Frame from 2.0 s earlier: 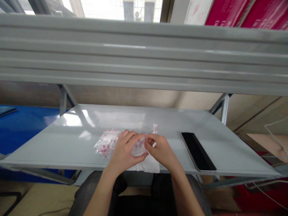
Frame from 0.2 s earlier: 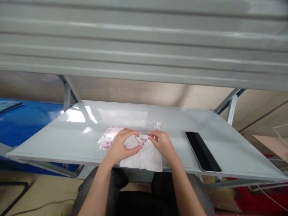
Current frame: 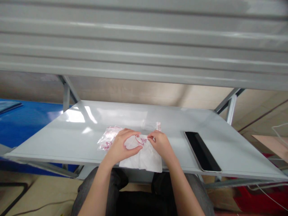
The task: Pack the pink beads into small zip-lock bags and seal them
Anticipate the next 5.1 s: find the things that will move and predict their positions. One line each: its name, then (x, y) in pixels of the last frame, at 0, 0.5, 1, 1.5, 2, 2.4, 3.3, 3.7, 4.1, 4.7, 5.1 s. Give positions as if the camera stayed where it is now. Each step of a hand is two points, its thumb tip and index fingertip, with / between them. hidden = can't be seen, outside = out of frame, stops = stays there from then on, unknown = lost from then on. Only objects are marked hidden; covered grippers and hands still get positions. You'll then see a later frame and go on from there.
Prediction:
small clear zip-lock bag: (133, 142) (134, 143) (133, 143) (134, 143) (134, 143) (134, 143) (128, 141) (131, 140) (137, 140) (140, 145) (137, 147)
left hand: (141, 145)/(142, 135) (141, 146)/(142, 136) (140, 145)/(141, 136) (142, 146)/(142, 137) (141, 146)/(141, 136) (142, 147)/(142, 137) (129, 140)/(132, 128) (137, 139)/(135, 127) (140, 140)/(138, 126) (136, 136)/(134, 142) (132, 137)/(130, 142)
right hand: (150, 138)/(147, 139) (146, 135)/(143, 136) (149, 139)/(146, 140) (147, 135)/(144, 136) (148, 140)/(146, 142) (145, 137)/(143, 138) (145, 142)/(146, 145) (143, 135)/(143, 140) (141, 139)/(142, 137) (143, 140)/(147, 143) (143, 141)/(142, 143)

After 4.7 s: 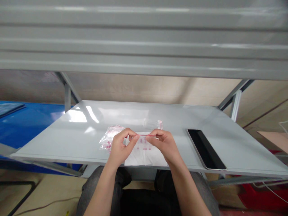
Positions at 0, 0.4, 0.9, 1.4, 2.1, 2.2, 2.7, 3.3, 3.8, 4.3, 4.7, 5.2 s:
small clear zip-lock bag: (142, 143) (139, 145) (140, 150) (139, 151) (119, 145) (116, 142) (112, 135) stops
left hand: (138, 135)/(136, 141) (133, 135)/(132, 141) (138, 144)/(138, 146) (134, 139)/(134, 147) (115, 130)/(116, 133) (110, 128)/(111, 130) (108, 127)/(105, 119) (110, 123)/(110, 122) (119, 127)/(122, 126) (141, 139)/(145, 138) (150, 148)/(152, 151) (148, 147)/(152, 149)
right hand: (145, 138)/(149, 141) (145, 139)/(144, 142) (143, 143)/(141, 147) (143, 144)/(143, 150) (128, 148)/(128, 130) (123, 156)/(127, 128) (114, 166)/(116, 137) (157, 131)/(151, 125) (158, 129)/(155, 128) (158, 129)/(156, 132) (161, 128)/(157, 129) (161, 125)/(159, 127)

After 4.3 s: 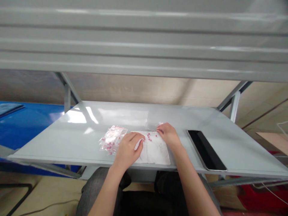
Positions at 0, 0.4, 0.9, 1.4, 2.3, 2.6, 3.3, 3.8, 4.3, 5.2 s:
small clear zip-lock bag: (154, 127) (154, 126) (155, 125) (140, 134) (138, 140) (138, 141) stops
left hand: (141, 140)/(145, 139) (150, 149)/(152, 152) (148, 148)/(152, 150) (133, 132)/(132, 130) (134, 134)/(133, 132) (133, 134)/(133, 133) stops
right hand: (158, 130)/(156, 133) (160, 129)/(157, 130) (161, 126)/(159, 128) (145, 142)/(140, 141) (141, 145)/(143, 149) (140, 147)/(143, 152) (140, 148)/(143, 153) (141, 149)/(142, 153) stops

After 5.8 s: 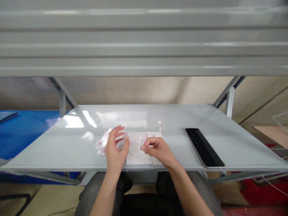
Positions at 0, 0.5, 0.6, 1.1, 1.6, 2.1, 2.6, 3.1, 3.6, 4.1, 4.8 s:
small clear zip-lock bag: (135, 143) (139, 151) (139, 152) (140, 152) (138, 149) stops
left hand: (128, 137)/(121, 127) (140, 147)/(136, 156) (140, 147)/(137, 155) (136, 148)/(134, 158) (145, 154)/(141, 131) (144, 150)/(141, 138) (145, 152)/(142, 138) (146, 152)/(144, 139) (145, 151)/(143, 139) stops
right hand: (141, 147)/(145, 152) (136, 153)/(142, 158) (137, 151)/(142, 157) (145, 145)/(147, 154) (144, 146)/(147, 153) (156, 135)/(156, 139) (151, 140)/(149, 142) (148, 138)/(147, 139) (154, 136)/(152, 136) (148, 138)/(148, 139) (146, 137)/(145, 140)

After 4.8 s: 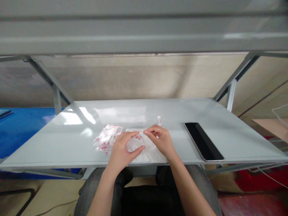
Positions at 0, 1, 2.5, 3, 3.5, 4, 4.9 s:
small clear zip-lock bag: (135, 143) (134, 143) (133, 153) (136, 157) (139, 154) (140, 159) (123, 148)
left hand: (142, 145)/(140, 134) (137, 143)/(134, 131) (133, 150)/(134, 148) (136, 151)/(137, 155) (132, 149)/(132, 153) (133, 153)/(130, 159) (114, 139)/(115, 141)
right hand: (145, 133)/(143, 135) (137, 143)/(138, 144) (143, 146)/(143, 148) (145, 149)/(143, 153) (151, 145)/(150, 148) (145, 156)/(139, 148) (134, 142)/(132, 142)

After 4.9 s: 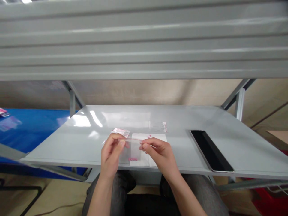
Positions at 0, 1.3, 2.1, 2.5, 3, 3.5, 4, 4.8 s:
small clear zip-lock bag: (132, 150) (114, 140) stops
small clear zip-lock bag: (158, 127) (155, 127) (142, 141) (146, 150) (146, 147) (147, 148) (145, 150) (137, 142)
left hand: (124, 141)/(124, 143) (147, 130)/(155, 130) (133, 135)/(134, 130) (148, 139)/(144, 148) (141, 146)/(139, 152) (153, 153)/(154, 132) (149, 152)/(152, 138) (140, 145)/(144, 132)
right hand: (142, 145)/(139, 145) (161, 129)/(158, 126) (146, 139)/(148, 143) (145, 146)/(146, 149) (151, 145)/(154, 152) (155, 145)/(159, 150) (151, 144)/(156, 149) (152, 140)/(151, 140)

